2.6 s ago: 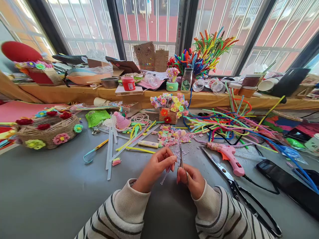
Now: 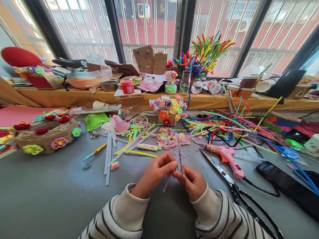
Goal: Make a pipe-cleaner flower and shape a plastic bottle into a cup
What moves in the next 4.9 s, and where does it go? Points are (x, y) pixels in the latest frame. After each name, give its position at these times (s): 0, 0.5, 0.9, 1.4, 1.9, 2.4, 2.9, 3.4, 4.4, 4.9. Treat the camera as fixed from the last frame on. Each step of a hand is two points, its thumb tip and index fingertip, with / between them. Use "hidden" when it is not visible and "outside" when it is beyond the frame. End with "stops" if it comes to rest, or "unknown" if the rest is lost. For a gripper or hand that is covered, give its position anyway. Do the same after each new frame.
left hand: (178, 163)/(174, 168) (177, 161)/(173, 166) (179, 164)/(175, 169) (179, 165)/(174, 169) (178, 164)/(174, 169) (177, 160)/(176, 167) (175, 159)/(176, 165) (178, 162)/(178, 168) (173, 155)/(171, 162) (174, 157)/(172, 163)
right hand: (176, 172)/(183, 184) (174, 175)/(185, 185) (175, 172)/(183, 184) (176, 172)/(185, 184) (177, 170)/(181, 183) (180, 171)/(178, 183) (179, 169)/(181, 182) (178, 168)/(181, 180) (172, 176)/(181, 188) (171, 176)/(182, 186)

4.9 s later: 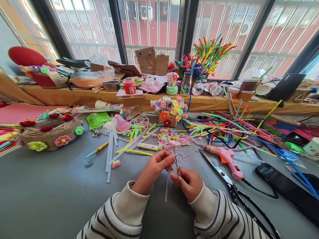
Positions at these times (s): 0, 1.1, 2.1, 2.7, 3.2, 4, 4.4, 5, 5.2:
small metal scissors: (177, 169) (180, 166) (177, 168) (177, 168) (178, 168) (181, 166) (183, 164) stops
pastel pipe-cleaner flower with lilac stem: (169, 169) (168, 172) (168, 173) (169, 173) (169, 172) (163, 138) (167, 164) (170, 174) (167, 175)
left hand: (174, 156)/(172, 162) (175, 158)/(171, 163) (176, 159)/(171, 164) (176, 158)/(171, 164) (177, 159)/(172, 164) (165, 150)/(168, 152) (164, 151)/(168, 145) (175, 158)/(172, 154) (176, 159)/(175, 160)
right hand: (171, 175)/(181, 184) (173, 174)/(184, 183) (172, 176)/(183, 185) (172, 176)/(183, 186) (172, 176)/(183, 186) (175, 170)/(182, 182) (176, 167)/(181, 179) (178, 172)/(179, 181) (179, 172)/(180, 181)

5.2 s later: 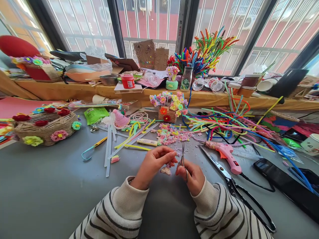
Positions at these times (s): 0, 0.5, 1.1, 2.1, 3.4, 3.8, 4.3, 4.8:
small metal scissors: (183, 159) (187, 158) (182, 159) (181, 160) (189, 156) stops
pastel pipe-cleaner flower with lilac stem: (166, 170) (164, 175) (163, 178) (159, 184) (157, 187) stops
left hand: (176, 154)/(175, 155) (178, 159)/(175, 162) (178, 159)/(174, 163) (178, 159)/(175, 165) (178, 163)/(175, 168) (179, 164)/(176, 169) (177, 160)/(175, 166) (177, 160)/(175, 167)
right hand: (178, 167)/(179, 176) (181, 166)/(185, 175) (176, 167)/(186, 177) (176, 167)/(182, 180) (186, 159)/(183, 172) (184, 162)/(183, 174) stops

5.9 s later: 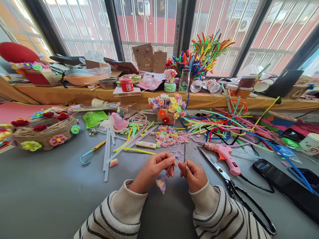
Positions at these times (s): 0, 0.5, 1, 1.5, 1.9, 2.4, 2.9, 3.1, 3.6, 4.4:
small metal scissors: (185, 159) (183, 161) (185, 160) (185, 159) (188, 157) (186, 158) (180, 163) (186, 159) (179, 162) (179, 163)
pastel pipe-cleaner flower with lilac stem: (161, 184) (161, 186) (160, 185) (159, 184) (159, 185) (160, 180) (160, 179) (165, 172) (167, 165) (167, 169)
left hand: (175, 159)/(174, 167) (175, 158)/(175, 167) (176, 160)/(175, 169) (176, 161)/(176, 170) (177, 162)/(176, 170) (177, 161)/(178, 168) (176, 160)/(175, 165) (177, 159)/(177, 167) (173, 157)/(169, 162) (175, 160)/(168, 163)
right hand: (179, 163)/(182, 176) (178, 166)/(184, 179) (180, 164)/(183, 178) (181, 163)/(184, 176) (184, 161)/(184, 174) (181, 162)/(184, 176) (175, 169)/(180, 179) (180, 162)/(185, 175) (177, 169)/(176, 178) (172, 169)/(182, 179)

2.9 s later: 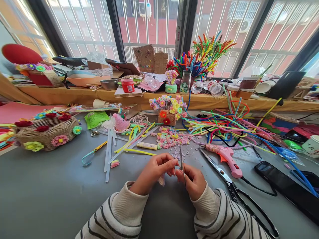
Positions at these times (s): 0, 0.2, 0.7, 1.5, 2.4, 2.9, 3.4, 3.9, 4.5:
small metal scissors: (181, 165) (187, 161) (181, 163) (180, 165) (180, 165) (183, 162) (180, 165) (181, 164) (179, 167)
pastel pipe-cleaner flower with lilac stem: (161, 181) (166, 174) (169, 167) (168, 170) (170, 171) (168, 170) (168, 170) (167, 165) (168, 169)
left hand: (177, 161)/(176, 167) (178, 161)/(179, 169) (175, 158)/(171, 164) (176, 161)/(169, 165) (176, 162)/(169, 165) (175, 160)/(169, 164) (175, 160)/(170, 165) (173, 156)/(172, 161) (174, 157)/(176, 164)
right hand: (177, 170)/(182, 181) (182, 164)/(187, 177) (178, 171)/(177, 180) (174, 171)/(184, 181) (174, 171)/(184, 182) (179, 167)/(182, 181) (174, 171)/(184, 181) (174, 171)/(180, 181) (173, 174)/(185, 183)

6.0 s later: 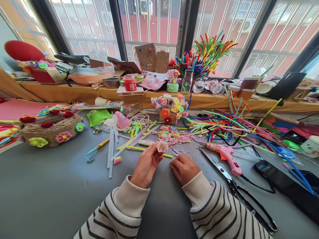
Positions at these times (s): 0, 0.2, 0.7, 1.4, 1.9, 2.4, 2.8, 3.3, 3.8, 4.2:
pastel pipe-cleaner flower with lilac stem: (162, 147) (162, 146) (167, 151) (173, 168) (173, 170) (172, 169) (171, 160) (174, 159) (177, 158) (170, 152)
left hand: (157, 144)/(160, 145) (158, 145)/(160, 144) (163, 146)/(163, 148) (179, 160)/(180, 162) (179, 160)/(179, 162) (177, 161)/(177, 163) (170, 150)/(169, 152) (171, 152)/(168, 154) (174, 156)/(170, 156) (168, 150)/(161, 149)
right hand: (173, 165)/(171, 165) (176, 163)/(173, 164) (181, 159)/(180, 156) (184, 161)/(185, 158) (183, 162)/(180, 155) (182, 161)/(180, 162) (186, 160)/(185, 159) (182, 163)/(181, 161) stops

